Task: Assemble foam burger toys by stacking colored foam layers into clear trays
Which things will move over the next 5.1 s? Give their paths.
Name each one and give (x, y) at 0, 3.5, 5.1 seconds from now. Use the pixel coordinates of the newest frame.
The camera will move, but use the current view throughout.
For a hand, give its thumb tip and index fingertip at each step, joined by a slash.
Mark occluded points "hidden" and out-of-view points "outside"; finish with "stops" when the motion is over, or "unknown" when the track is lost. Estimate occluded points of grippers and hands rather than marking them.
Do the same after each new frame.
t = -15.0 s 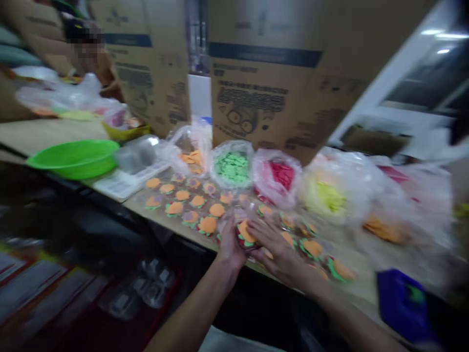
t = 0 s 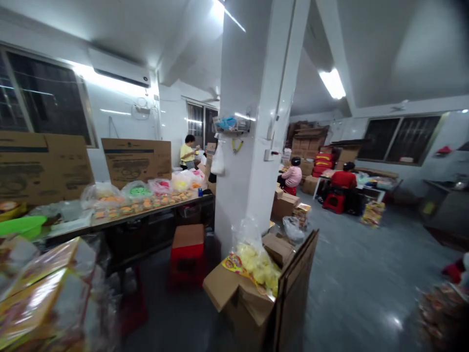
left hand: outside (185, 226)/(190, 227) (191, 184)/(190, 188)

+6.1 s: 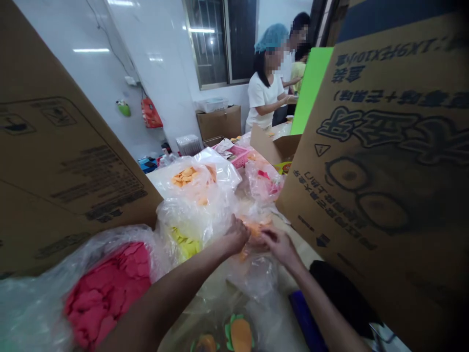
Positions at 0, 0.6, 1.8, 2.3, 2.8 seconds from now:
clear plastic bag of orange foam slices: (253, 235) (255, 248) hidden (263, 244) (253, 244)
left hand: (242, 240)/(247, 236) (234, 257)/(244, 251) unknown
right hand: (261, 238)/(258, 235) (252, 222)/(253, 224) (240, 180)/(241, 181) unknown

